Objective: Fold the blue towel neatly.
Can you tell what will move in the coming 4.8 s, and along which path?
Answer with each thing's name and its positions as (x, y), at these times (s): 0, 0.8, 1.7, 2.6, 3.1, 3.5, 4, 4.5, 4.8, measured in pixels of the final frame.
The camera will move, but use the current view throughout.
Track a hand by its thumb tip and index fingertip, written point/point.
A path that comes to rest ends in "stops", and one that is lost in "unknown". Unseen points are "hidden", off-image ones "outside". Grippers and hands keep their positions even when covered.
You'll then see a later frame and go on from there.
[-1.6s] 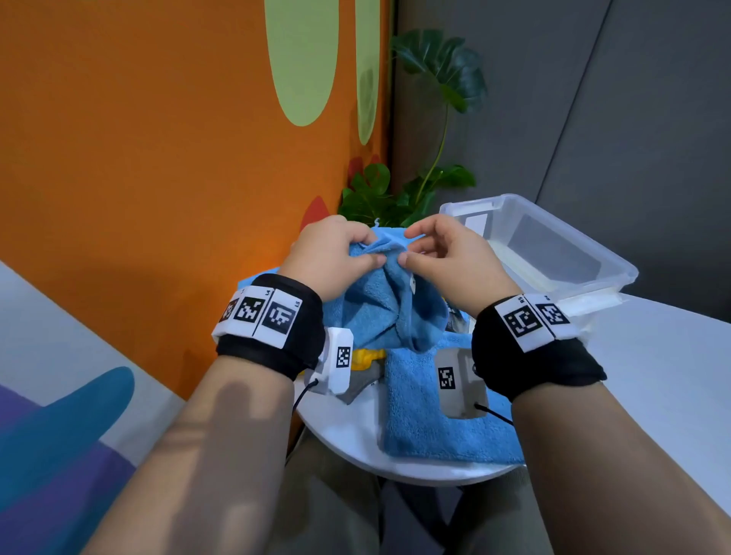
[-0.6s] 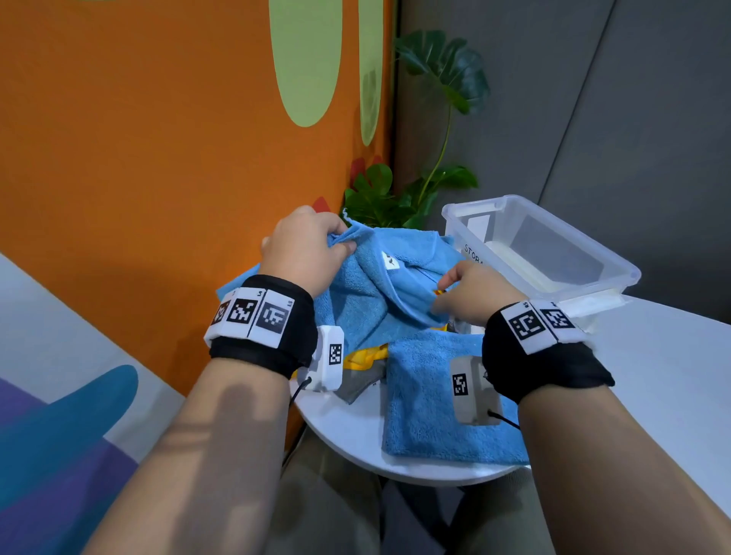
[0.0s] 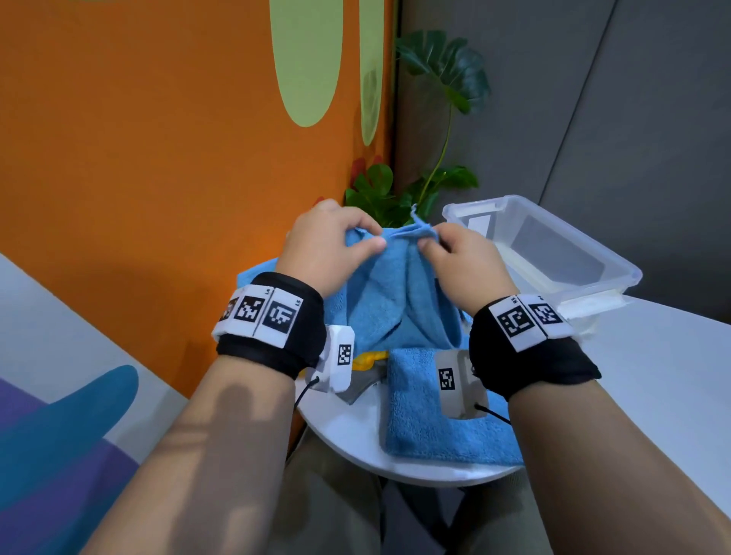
blue microfiber towel: (388, 288) (372, 265) (383, 306) (387, 297) (405, 281) (396, 278) (386, 284) (388, 305) (397, 280)
left hand: (384, 234)/(382, 228) (226, 212)/(226, 207) (300, 221)/(305, 228) (358, 242)/(374, 232) (363, 302)/(362, 285) (351, 230)/(344, 231) (346, 230)/(346, 226) (392, 249)/(390, 238) (367, 284)/(358, 269)
right hand: (424, 231)/(421, 252) (532, 227)/(519, 240) (468, 230)/(471, 257) (418, 238)/(397, 228) (445, 216)/(422, 204) (478, 244)/(474, 237) (457, 256)/(463, 267) (397, 235)/(389, 234) (439, 207)/(429, 209)

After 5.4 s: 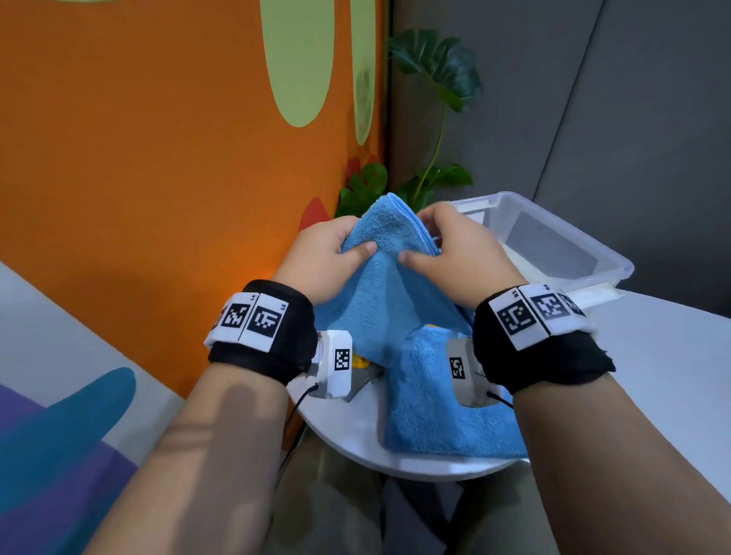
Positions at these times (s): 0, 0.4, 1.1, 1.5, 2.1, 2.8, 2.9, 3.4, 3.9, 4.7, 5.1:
blue microfiber towel: (383, 286) (391, 277) (443, 389) (441, 388) (459, 389) (460, 390) (463, 392) (454, 392) (427, 390) stops
blue microfiber towel: (391, 266) (391, 266) (391, 266) (391, 266) (391, 266) (391, 266) (391, 266) (391, 266) (391, 266) (376, 260) (387, 252)
left hand: (373, 242)/(377, 244) (357, 236)/(369, 234) (406, 356)/(386, 355) (389, 368)/(375, 359) (413, 372)/(397, 349) (409, 386)/(388, 346) (409, 375)/(388, 326) (412, 430)/(420, 360) (393, 313)/(389, 305) (364, 238)/(366, 241) (353, 223)/(368, 220)
right hand: (403, 248)/(412, 228) (464, 268)/(467, 274) (474, 333)/(497, 340) (477, 373)/(499, 366) (494, 365)/(512, 378) (496, 397)/(521, 383) (499, 369)/(517, 362) (475, 455)/(467, 370) (440, 367)/(451, 342) (377, 261)/(396, 237) (436, 212)/(426, 206)

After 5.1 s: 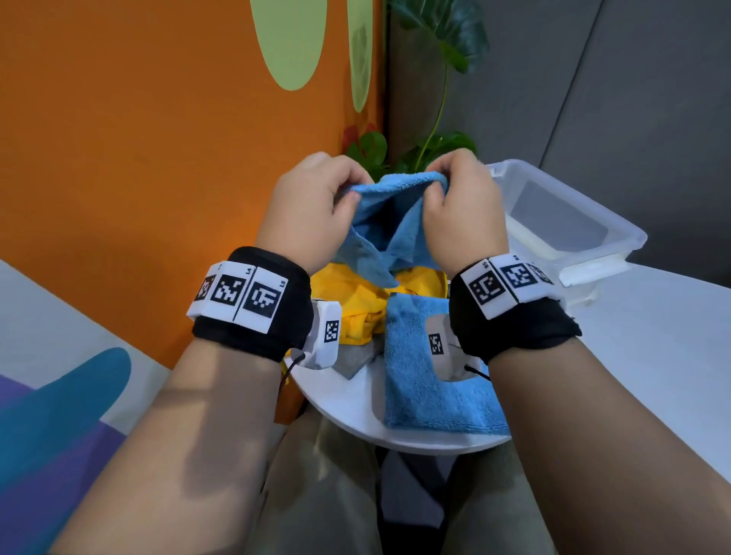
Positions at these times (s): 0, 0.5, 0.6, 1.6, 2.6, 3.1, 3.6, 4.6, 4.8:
blue microfiber towel: (388, 223) (376, 225) (379, 223) (376, 227) (368, 229) (381, 221) (441, 192) (384, 243) (379, 244)
left hand: (352, 193)/(367, 188) (302, 191)/(312, 191) (295, 193)/(304, 191) (328, 187)/(359, 174) (309, 211)/(311, 196) (296, 173)/(315, 173) (383, 163)/(381, 168) (279, 183)/(261, 200) (312, 166)/(289, 176)
right hand: (440, 179)/(430, 172) (434, 212)/(439, 181) (457, 203)/(453, 181) (400, 206)/(388, 219) (408, 206)/(407, 216) (432, 200)/(434, 207) (528, 130)/(526, 126) (429, 183)/(425, 182) (416, 179)/(416, 174)

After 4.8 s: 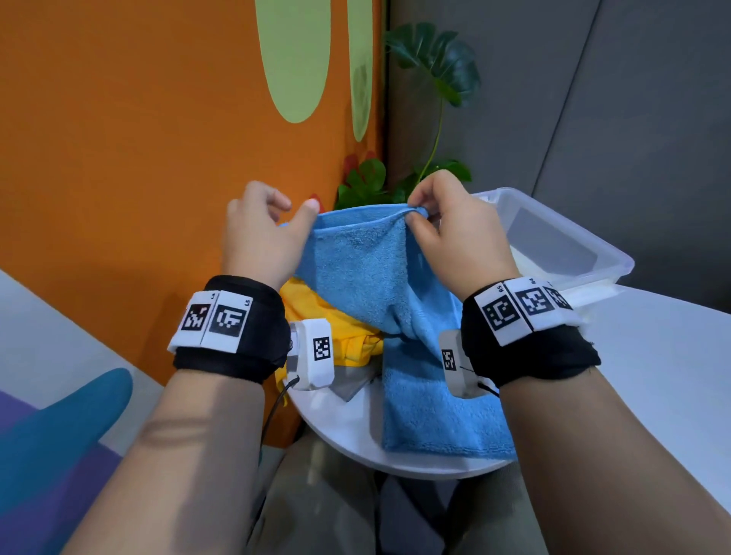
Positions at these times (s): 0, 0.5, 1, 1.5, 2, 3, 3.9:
blue microfiber towel: (377, 269) (381, 285) (370, 274) (343, 254) (341, 268) (361, 293) (354, 273)
left hand: (315, 196)/(293, 205) (374, 226)/(377, 218) (357, 209)/(364, 205) (293, 175)/(300, 164) (280, 164)/(286, 151) (361, 225)/(362, 201) (331, 163)/(340, 156)
right hand: (413, 209)/(412, 205) (392, 221)/(395, 206) (374, 243)/(368, 228) (377, 272)/(394, 279) (388, 271)/(428, 284) (381, 219)/(380, 197) (381, 279)/(408, 288)

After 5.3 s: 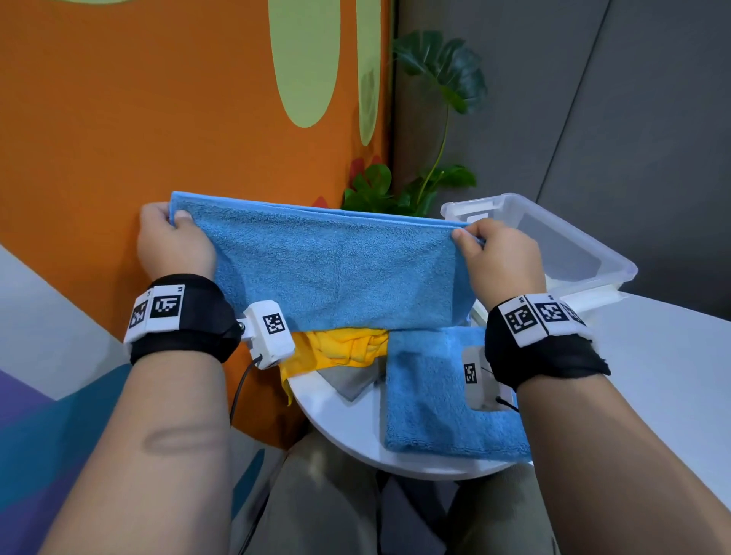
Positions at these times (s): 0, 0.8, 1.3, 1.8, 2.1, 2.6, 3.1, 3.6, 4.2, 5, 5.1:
blue microfiber towel: (333, 266) (339, 273) (347, 282) (367, 314) (382, 299) (391, 312) (415, 300) (439, 298) (442, 341) (437, 358) (438, 357)
left hand: (173, 208)/(179, 206) (170, 220)/(172, 218) (177, 222)/(184, 221) (271, 235)/(277, 245) (375, 234)/(368, 240) (376, 243)/(397, 239) (395, 289)/(400, 252) (397, 245)/(371, 246) (414, 274)/(391, 255) (393, 326)/(384, 338) (394, 322)/(383, 333)
right hand: (461, 226)/(462, 240) (478, 211)/(486, 231) (494, 207)/(514, 210) (472, 218)/(480, 221) (400, 233)/(412, 219) (382, 241)/(394, 222) (443, 254)/(425, 230) (502, 254)/(476, 256) (490, 314)/(482, 294) (481, 344)/(490, 352) (484, 342)/(491, 351)

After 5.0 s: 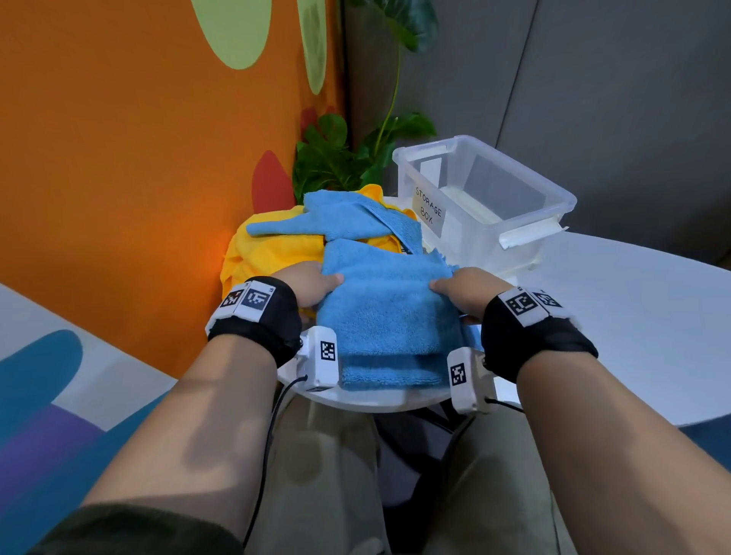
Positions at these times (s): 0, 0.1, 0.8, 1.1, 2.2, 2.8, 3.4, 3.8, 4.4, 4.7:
blue microfiber towel: (388, 300) (389, 299) (395, 316) (396, 307) (401, 319) (400, 321) (402, 320) (387, 323) stops
left hand: (344, 273)/(338, 287) (345, 270)/(337, 283) (346, 303)/(333, 308) (344, 286)/(336, 286) (356, 347)/(353, 291) (372, 346)/(376, 274) (366, 369)/(374, 288) (374, 334)/(374, 280) (333, 237)/(330, 221) (323, 230)/(319, 217)
right hand: (429, 282)/(440, 290) (432, 280)/(440, 289) (449, 296)/(455, 304) (452, 303)/(458, 304) (460, 315)/(465, 313) (409, 284)/(437, 253) (394, 358)/(437, 282) (391, 310)/(425, 296) (389, 257)/(398, 260) (398, 232)/(398, 233)

